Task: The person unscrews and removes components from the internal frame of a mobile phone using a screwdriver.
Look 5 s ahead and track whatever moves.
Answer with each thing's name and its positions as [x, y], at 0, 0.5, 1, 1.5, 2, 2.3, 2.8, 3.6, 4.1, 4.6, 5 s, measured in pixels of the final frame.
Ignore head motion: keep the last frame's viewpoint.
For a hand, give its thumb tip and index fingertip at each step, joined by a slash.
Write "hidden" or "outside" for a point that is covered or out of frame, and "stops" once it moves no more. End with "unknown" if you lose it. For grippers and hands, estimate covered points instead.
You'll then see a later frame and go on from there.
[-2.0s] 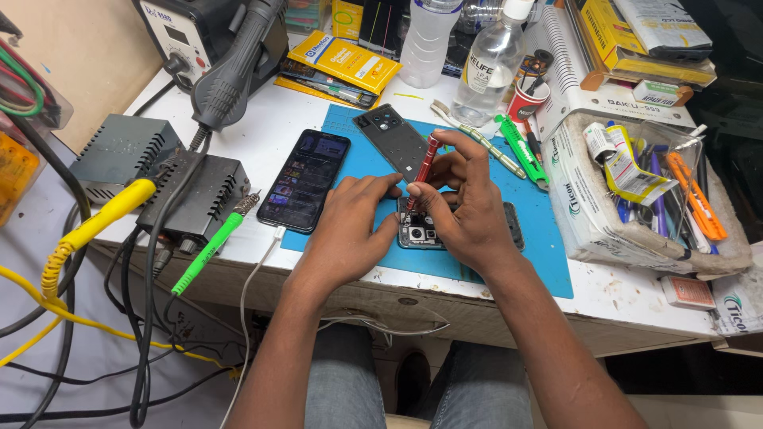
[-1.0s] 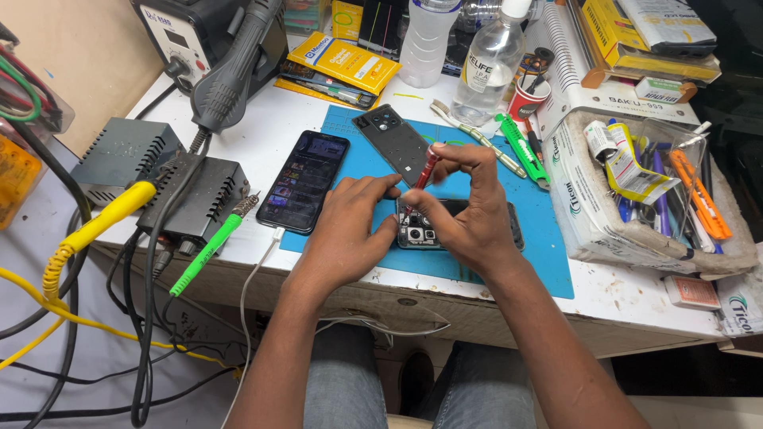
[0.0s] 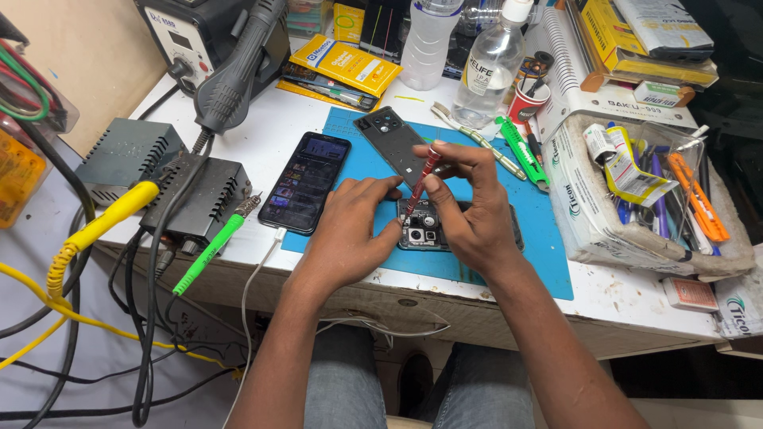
red precision screwdriver: [421, 182] [423, 176] [436, 107] [437, 116] [458, 109] [479, 129] [475, 158] [474, 157] [474, 157] [461, 166] [454, 166]
left hand: [397, 226]/[399, 179] [397, 226]/[400, 179] [424, 259]/[405, 178] [424, 256]/[407, 178] [424, 259]/[405, 181] [422, 255]/[408, 180] [422, 256]/[423, 216] stops
right hand: [426, 183]/[439, 151] [410, 194]/[439, 144] [423, 113]/[459, 75] [427, 123]/[457, 88] [443, 111]/[483, 76] [465, 134]/[514, 100] [465, 159]/[508, 128] [463, 159]/[501, 132] [462, 160]/[498, 131] [446, 175]/[486, 140] [452, 165]/[478, 130]

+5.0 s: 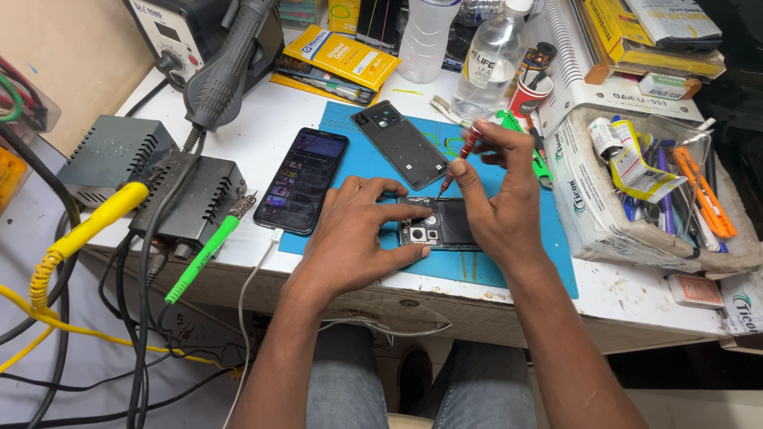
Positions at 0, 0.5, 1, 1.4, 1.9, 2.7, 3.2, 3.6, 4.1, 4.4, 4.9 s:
red precision screwdriver: [457, 164] [457, 163] [457, 164] [454, 142] [451, 97] [462, 103] [453, 129] [435, 141] [435, 142] [456, 134] [472, 189]
left hand: [424, 258]/[425, 216] [424, 257]/[424, 218] [423, 257]/[424, 215] [422, 256]/[424, 216] [422, 256]/[423, 214] [423, 254]/[411, 186] [420, 261]/[397, 169] [422, 260]/[396, 169] [421, 261]/[394, 171] [420, 260]/[398, 167] [408, 253]/[396, 166]
right hand: [454, 163]/[482, 127] [443, 170]/[481, 130] [451, 168]/[480, 128] [445, 148]/[470, 102] [443, 99]/[480, 66] [456, 101]/[495, 68] [448, 125]/[480, 83] [431, 141]/[457, 98] [431, 141]/[458, 99] [453, 132]/[487, 94] [470, 189]/[509, 151]

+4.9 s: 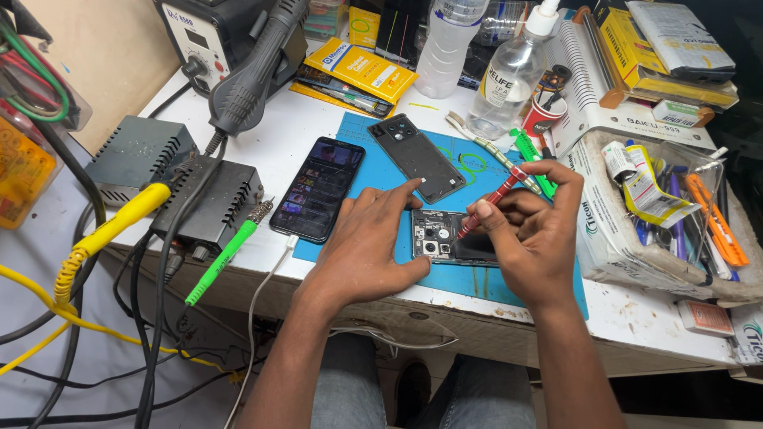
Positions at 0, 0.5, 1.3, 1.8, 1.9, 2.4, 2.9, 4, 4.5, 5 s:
red precision screwdriver: [486, 205] [488, 209] [472, 213] [475, 211] [475, 213] [473, 210] [474, 209] [487, 85] [434, 124] [436, 124]
left hand: [420, 265]/[412, 179] [421, 264]/[410, 179] [422, 266]/[411, 179] [422, 265]/[412, 179] [421, 265]/[411, 180] [421, 267]/[410, 180] [419, 265]/[410, 180] [422, 263]/[411, 180] [428, 251]/[412, 179] [426, 253]/[413, 181]
right hand: [484, 205]/[524, 170] [487, 209]/[528, 177] [469, 216]/[500, 186] [480, 215]/[508, 192] [469, 215]/[506, 186] [471, 216]/[502, 191] [466, 210]/[502, 184] [485, 76]/[533, 58] [429, 118]/[462, 99] [431, 117]/[464, 98]

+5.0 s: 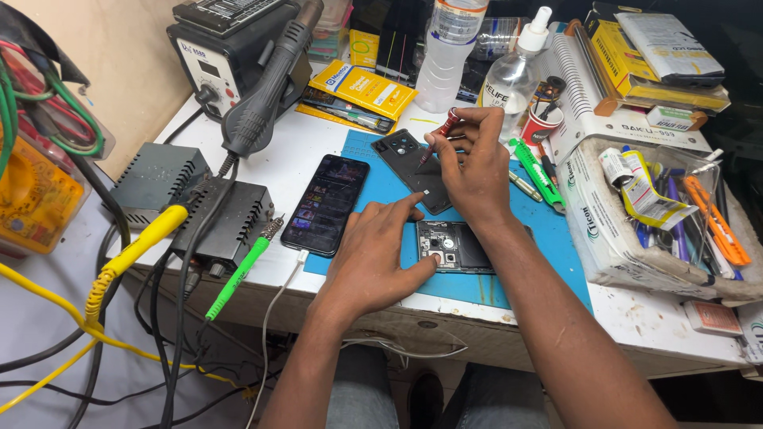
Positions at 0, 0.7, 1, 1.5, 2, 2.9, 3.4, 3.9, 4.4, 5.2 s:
red precision screwdriver: [436, 139] [488, 162] [472, 176] [463, 182] [461, 183] [449, 184] stops
left hand: [431, 264]/[417, 194] [417, 244]/[417, 197] [418, 248]/[418, 196] stops
right hand: [431, 134]/[462, 114] [488, 153]/[532, 133] [470, 172]/[510, 151] [462, 175]/[499, 156] [462, 175]/[496, 155] [439, 187]/[476, 153] [436, 192]/[470, 159] [447, 185]/[470, 157] [440, 191]/[472, 160] [441, 188]/[470, 153]

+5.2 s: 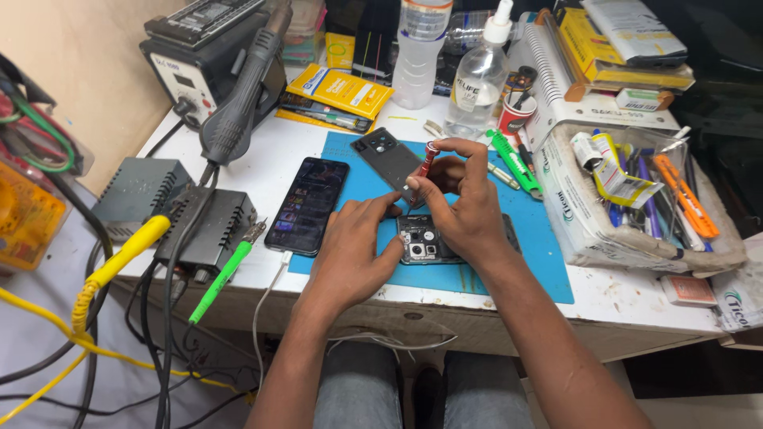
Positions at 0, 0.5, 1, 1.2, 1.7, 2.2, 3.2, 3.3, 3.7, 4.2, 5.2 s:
red precision screwdriver: [420, 175] [407, 120] [404, 132] [400, 136] [405, 133] [419, 126] [488, 210] [486, 212] [484, 213] [455, 192] [442, 195]
left hand: [399, 243]/[396, 195] [404, 242]/[393, 197] [407, 244]/[395, 198] [409, 242]/[396, 197] [410, 243]/[395, 196] [409, 245]/[395, 197] [402, 239]/[396, 199] [400, 237]/[396, 197] [393, 235]/[397, 197] [391, 236]/[397, 197] [384, 239]/[395, 200]
right hand: [414, 180]/[439, 145] [397, 121]/[428, 87] [394, 133]/[424, 102] [390, 137]/[418, 106] [394, 135]/[424, 103] [409, 126]/[442, 96] [488, 205]/[535, 188] [488, 204]/[535, 188] [484, 205]/[530, 188] [450, 186]/[493, 165] [438, 189]/[478, 169]

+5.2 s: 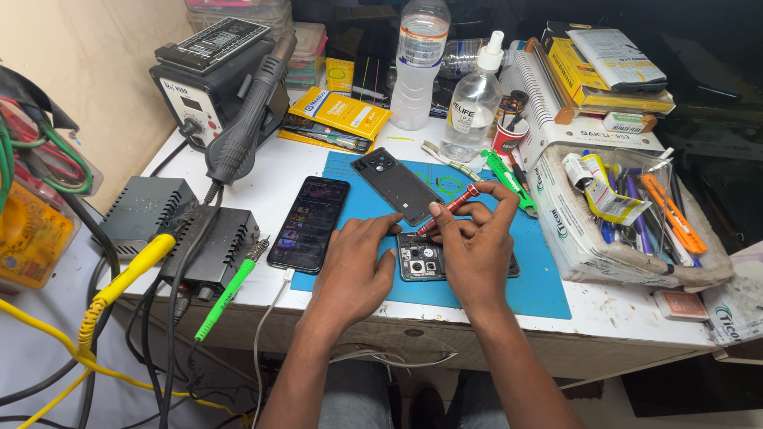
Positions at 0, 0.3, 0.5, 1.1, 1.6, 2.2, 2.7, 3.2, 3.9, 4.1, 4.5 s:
red precision screwdriver: [442, 212] [442, 213] [440, 213] [416, 229] [411, 212] [412, 211] [426, 207] [420, 213] [464, 175] hidden hidden
black phone back cover: [396, 186] [396, 186] [396, 186] [396, 186] [396, 186] [396, 186] [396, 186] [396, 186] [396, 186] [399, 180] [407, 158]
left hand: [387, 255]/[397, 217] [391, 253]/[398, 216] [391, 254]/[398, 217] [385, 254]/[384, 223] [394, 255]/[394, 243] [399, 253]/[407, 240] [411, 255]/[406, 238] [434, 291]/[408, 214] [431, 287]/[402, 221] stops
right hand: [439, 206]/[476, 187] [435, 206]/[472, 187] [430, 209]/[466, 187] [414, 216]/[425, 190] [392, 218]/[417, 191] [406, 213]/[418, 183] [413, 221]/[440, 184] [416, 220]/[436, 192] [456, 180]/[463, 156] [396, 210]/[421, 166] [416, 180]/[425, 138]

